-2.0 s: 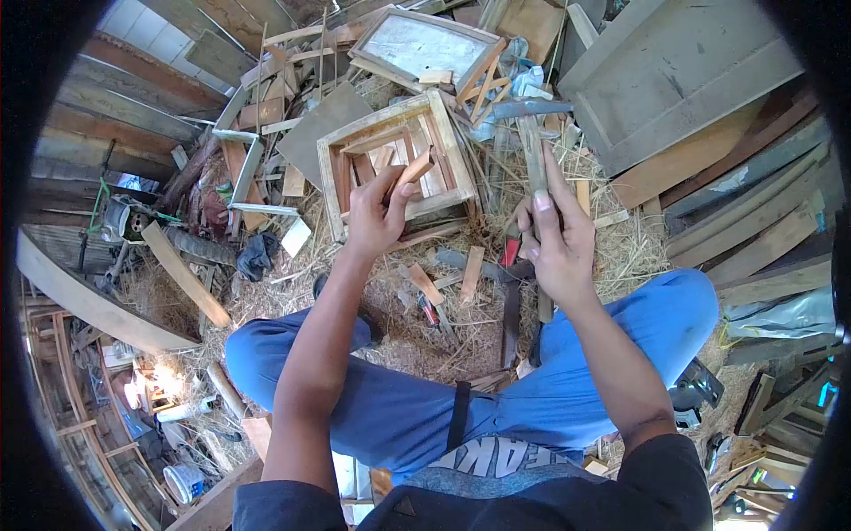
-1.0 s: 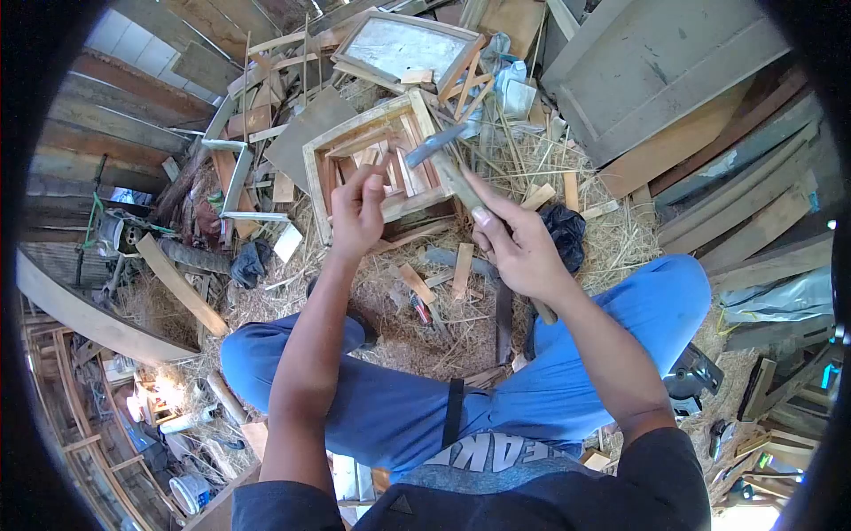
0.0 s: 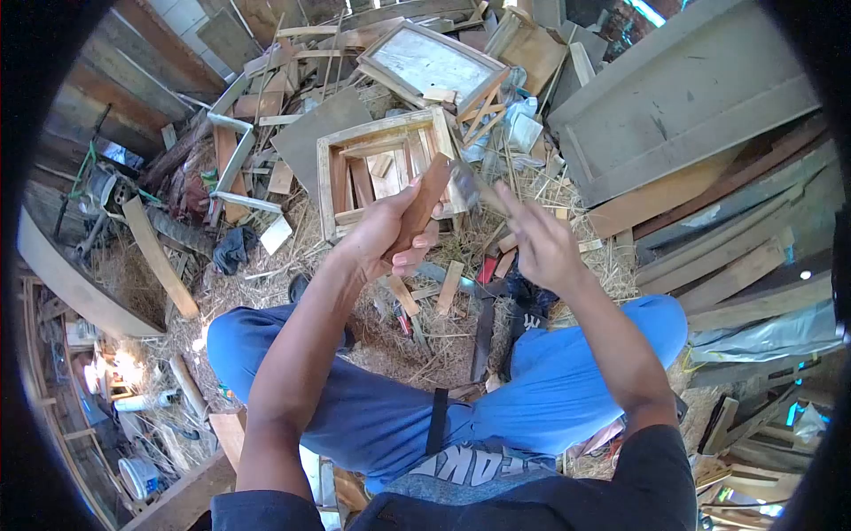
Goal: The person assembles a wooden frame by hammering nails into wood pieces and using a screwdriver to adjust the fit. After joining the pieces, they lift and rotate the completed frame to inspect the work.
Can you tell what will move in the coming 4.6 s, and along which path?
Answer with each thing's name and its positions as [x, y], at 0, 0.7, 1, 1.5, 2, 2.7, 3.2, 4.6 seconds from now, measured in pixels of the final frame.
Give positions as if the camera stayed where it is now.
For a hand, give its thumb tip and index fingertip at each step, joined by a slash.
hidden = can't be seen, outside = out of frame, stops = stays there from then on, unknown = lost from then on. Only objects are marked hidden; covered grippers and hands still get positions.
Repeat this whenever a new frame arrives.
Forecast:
hammer with wooden handle: [497, 203] [493, 193] [495, 190] [487, 196] [508, 214] [513, 208] [519, 210] [522, 215]
reddish-brown wooden frame piece: [418, 210] [417, 208] [421, 203] [425, 207] [441, 201] [440, 197] [439, 201] [419, 210]
left hand: [413, 174]/[438, 209] [414, 181]/[433, 217] [417, 179]/[437, 210] [422, 181]/[442, 212] [432, 176]/[454, 210] [431, 171]/[452, 204] [431, 177]/[452, 211] [433, 220]/[418, 198]
right hand: [515, 220]/[502, 178] [513, 212]/[496, 173] [514, 212]/[495, 169] [509, 212]/[486, 170] [522, 199]/[517, 166] [517, 197]/[518, 165] [517, 194]/[516, 165] [520, 196]/[524, 170]

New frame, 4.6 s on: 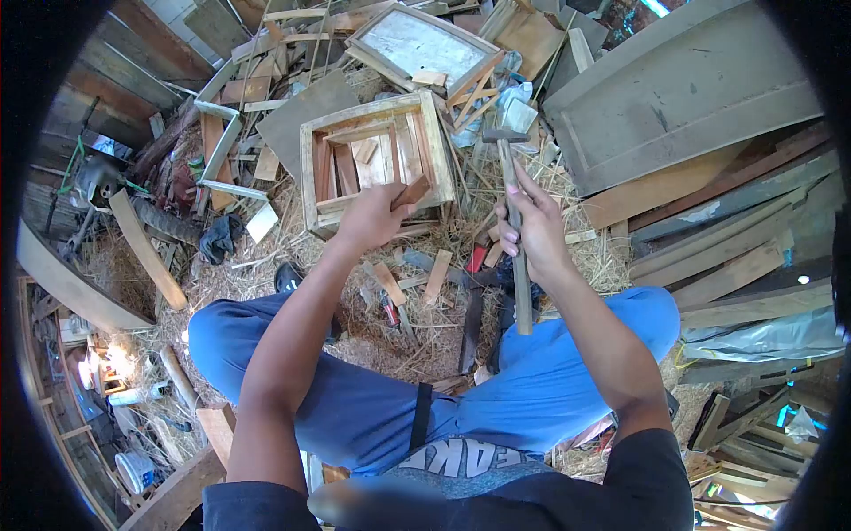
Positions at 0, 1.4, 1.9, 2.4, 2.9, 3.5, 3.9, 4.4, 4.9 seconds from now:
hammer with wooden handle: [512, 206] [515, 203] [506, 205] [519, 216] [480, 239] [471, 232] stops
reddish-brown wooden frame piece: [404, 198] [439, 181] [419, 181] [416, 185] stops
left hand: [418, 208]/[404, 185] [422, 192]/[446, 173] [409, 192]/[430, 172] [409, 191]/[423, 175] [418, 203]/[428, 177] [414, 205]/[421, 180] [422, 206]/[420, 173] [433, 214]/[425, 174] [421, 209]/[423, 183]
right hand: [509, 186]/[515, 158] [507, 180]/[512, 157] [498, 183]/[504, 158] [511, 205]/[522, 174] [483, 257]/[482, 211] [473, 254]/[470, 208] [477, 246]/[475, 202] stops

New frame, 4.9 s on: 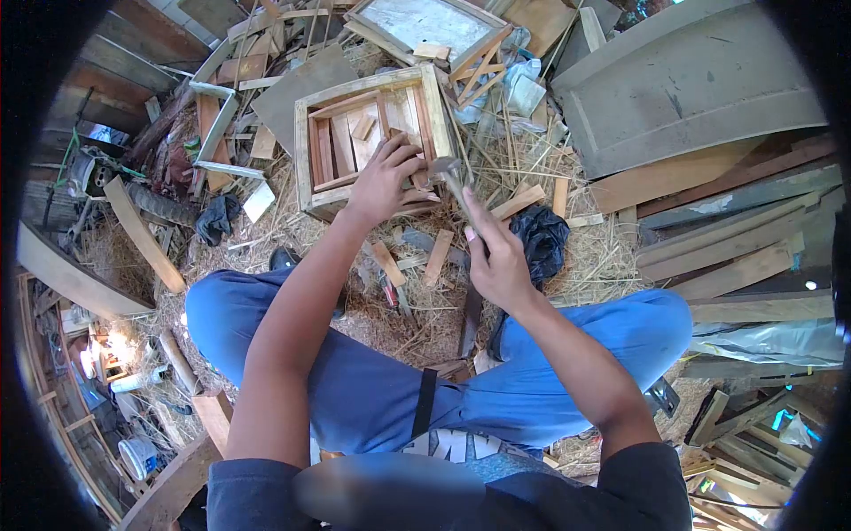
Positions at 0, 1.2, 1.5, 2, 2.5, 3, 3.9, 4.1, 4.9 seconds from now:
hammer with wooden handle: [472, 215] [499, 198] [501, 198] [493, 202] [483, 187] [484, 190] [470, 211] [467, 204] [472, 203]
reddish-brown wooden frame piece: [412, 167] [422, 159] [442, 155] [413, 175] [385, 187] [414, 159] [414, 165] stops
left hand: [420, 188]/[423, 160] [428, 166]/[427, 145] [439, 162]/[444, 129] [408, 190]/[419, 146] [383, 196]/[395, 176] [414, 155]/[414, 142] [418, 164]/[408, 152] [416, 167]/[406, 157] [407, 171]/[402, 156]
right hand: [476, 226]/[476, 181] [493, 203]/[497, 157] [495, 198]/[500, 154] [487, 209]/[492, 171] [481, 195]/[486, 158] [485, 200]/[488, 161] [473, 217]/[470, 182] [474, 215]/[471, 178] [475, 209]/[477, 173]

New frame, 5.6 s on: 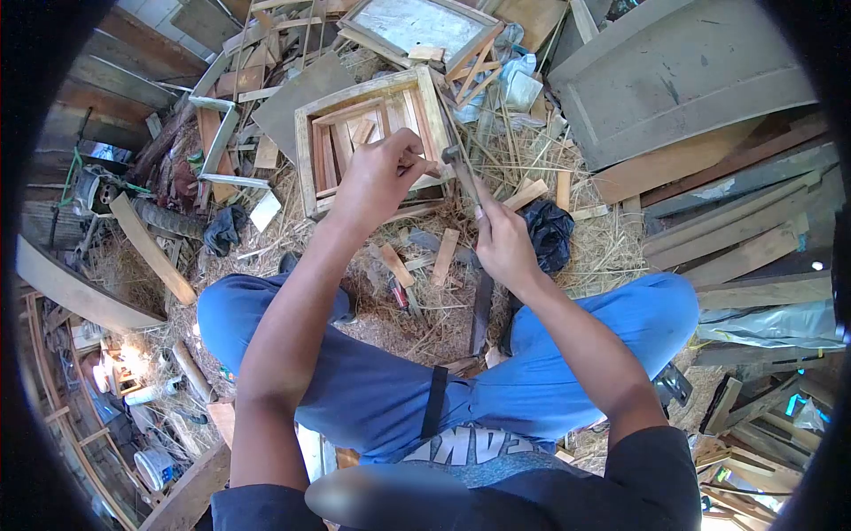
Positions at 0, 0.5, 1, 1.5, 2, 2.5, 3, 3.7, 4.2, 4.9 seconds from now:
hammer with wooden handle: [477, 203] [480, 198] [479, 208] [478, 206] [482, 206] [494, 192] [498, 195] [496, 193] [498, 195] [500, 188]
left hand: [428, 160]/[417, 149] [434, 154]/[421, 141] [428, 155]/[415, 145] [433, 155]/[415, 144] [438, 147]/[425, 150] [438, 149]/[427, 149] [433, 146]/[429, 141] [422, 142]/[416, 136] stops
right hand: [479, 210]/[480, 176] [486, 208]/[485, 170] [484, 222]/[482, 181] [490, 219]/[485, 181] [497, 223]/[485, 178] [498, 202]/[498, 172] [506, 202]/[491, 162] [504, 201]/[486, 165] [506, 206]/[489, 170] [506, 200]/[491, 162]

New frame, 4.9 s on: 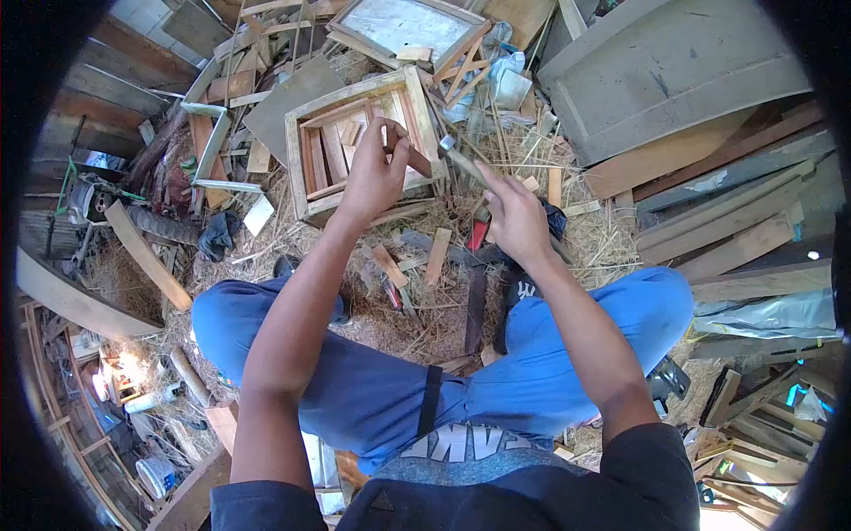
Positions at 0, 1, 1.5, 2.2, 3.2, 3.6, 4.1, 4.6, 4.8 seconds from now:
hammer with wooden handle: [488, 186] [471, 197] [470, 193] [477, 188] [469, 202] [504, 173] [505, 169] [512, 172] [513, 173]
reddish-brown wooden frame piece: [410, 154] [407, 157] [410, 155] [407, 154] [408, 157] [400, 145] [427, 150] [430, 145] [434, 149]
left hand: [406, 138]/[401, 133] [422, 154]/[404, 145] [424, 153]/[405, 143] [420, 151]/[401, 141] [417, 155]/[402, 145] [366, 115]/[377, 125] [375, 110]/[398, 121] [387, 114]/[406, 119] [400, 119]/[408, 122]
right hand: [495, 197]/[479, 160] [471, 195]/[468, 176] [470, 197]/[468, 173] [472, 186]/[472, 155] [473, 198]/[472, 176] [480, 169]/[481, 174] [482, 165]/[478, 167] [488, 162]/[487, 169] [490, 164]/[489, 169]

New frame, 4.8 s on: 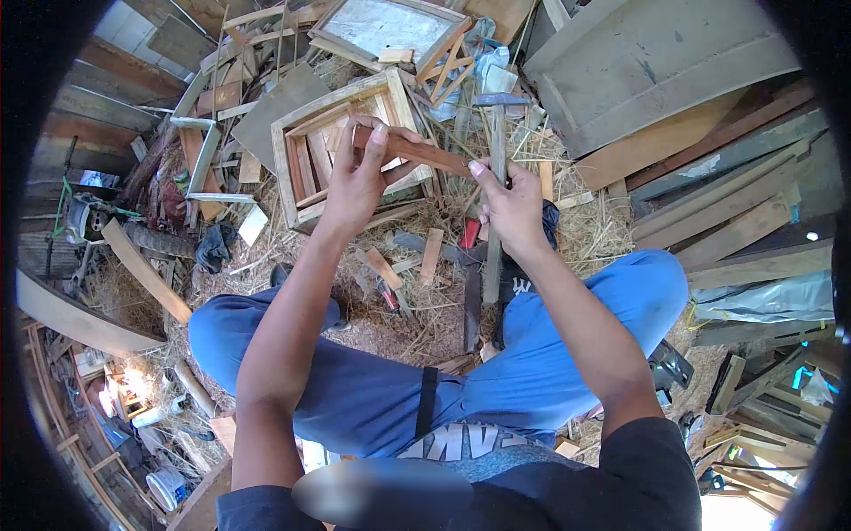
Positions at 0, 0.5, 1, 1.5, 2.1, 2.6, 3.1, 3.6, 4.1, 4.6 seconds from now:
hammer with wooden handle: [497, 170] [495, 169] [486, 169] [446, 182] [462, 204] [446, 192] [447, 193] [439, 197] [435, 195] [448, 190]
reddish-brown wooden frame piece: [415, 151] [412, 154] [405, 163] [396, 214] [390, 207] stops
left hand: [378, 124]/[387, 126] [371, 120]/[385, 129] [369, 122]/[377, 141] [392, 216]/[384, 217] [385, 208]/[381, 212] stops
right hand: [472, 162]/[472, 167] [472, 165]/[473, 168] [459, 167]/[457, 167] [423, 182]/[426, 185] [444, 203]/[447, 209] [443, 192]/[443, 184] [446, 197]/[447, 180] [437, 196]/[438, 172] [436, 195]/[432, 167] [448, 194]/[447, 173]

